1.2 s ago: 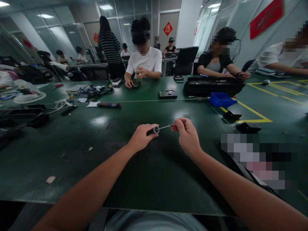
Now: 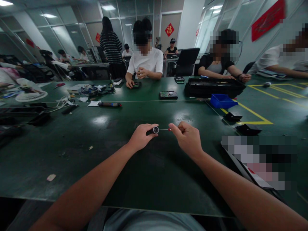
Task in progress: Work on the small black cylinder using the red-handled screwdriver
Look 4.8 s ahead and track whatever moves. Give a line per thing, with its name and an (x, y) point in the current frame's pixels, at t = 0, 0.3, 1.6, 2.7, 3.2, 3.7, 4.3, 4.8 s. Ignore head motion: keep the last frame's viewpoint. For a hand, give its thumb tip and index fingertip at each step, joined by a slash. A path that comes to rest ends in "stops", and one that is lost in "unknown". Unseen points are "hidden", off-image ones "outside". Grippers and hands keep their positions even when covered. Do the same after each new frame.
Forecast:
right hand: (171, 125)/(180, 135) (169, 127)/(175, 132) (178, 119)/(176, 123) (172, 125)/(169, 129) (172, 125)/(170, 126) (178, 118)/(176, 123) (175, 121)/(173, 124) (173, 121)/(172, 128)

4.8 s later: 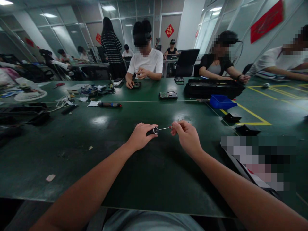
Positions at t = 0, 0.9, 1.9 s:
red-handled screwdriver: (171, 128) (172, 127) (178, 120)
left hand: (157, 135)/(159, 126) (157, 134)/(159, 124) (164, 135)/(162, 134)
right hand: (173, 122)/(172, 128) (178, 120)/(174, 124) (185, 119)/(182, 118)

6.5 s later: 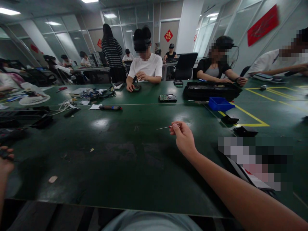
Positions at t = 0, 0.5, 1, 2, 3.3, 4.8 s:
small black cylinder with silver rim: hidden hidden hidden (146, 130) (150, 135) (152, 136)
right hand: (174, 124)/(171, 125) (174, 124)/(171, 125) (173, 124)/(171, 125) (169, 126)/(169, 132) (170, 127)/(171, 131) (175, 122)/(173, 127)

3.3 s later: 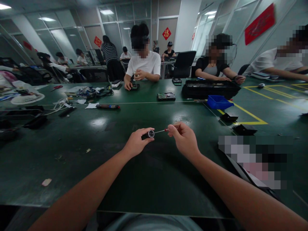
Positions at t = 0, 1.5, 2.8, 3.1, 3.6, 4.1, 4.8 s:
right hand: (169, 125)/(170, 130) (174, 120)/(171, 126) (166, 130)/(164, 130) (169, 127)/(164, 131) (174, 121)/(171, 126) (172, 124)/(170, 127) (170, 125)/(167, 131)

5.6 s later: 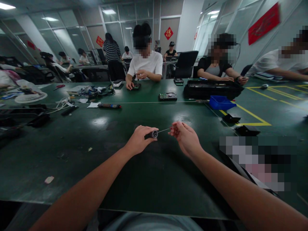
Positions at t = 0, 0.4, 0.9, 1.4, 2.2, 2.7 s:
small black cylinder with silver rim: (152, 135) (151, 135) (151, 136) (149, 132) (138, 131) (130, 130)
left hand: (155, 139)/(158, 130) (154, 139)/(156, 131) (155, 140)/(157, 131) (153, 136)/(154, 130) (165, 147)/(163, 143) (135, 124)/(137, 124)
right hand: (177, 120)/(173, 125) (176, 121)/(173, 124) (171, 126)/(169, 128) (176, 124)/(173, 125) (178, 123)/(174, 124) (180, 123)/(175, 123)

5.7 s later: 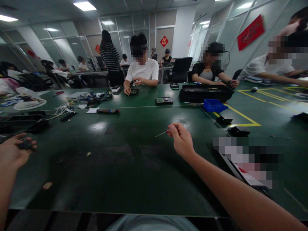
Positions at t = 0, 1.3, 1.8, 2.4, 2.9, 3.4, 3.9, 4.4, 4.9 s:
small black cylinder with silver rim: (26, 145) (149, 138) stops
left hand: (33, 140)/(30, 137) (151, 141)/(154, 134) stops
right hand: (171, 126)/(168, 129) (173, 125)/(171, 129) (168, 129)/(167, 127) (164, 132)/(167, 134) (167, 130)/(164, 133) (173, 123)/(170, 127) (171, 125)/(168, 128) (170, 126)/(168, 128) (165, 131)/(165, 132)

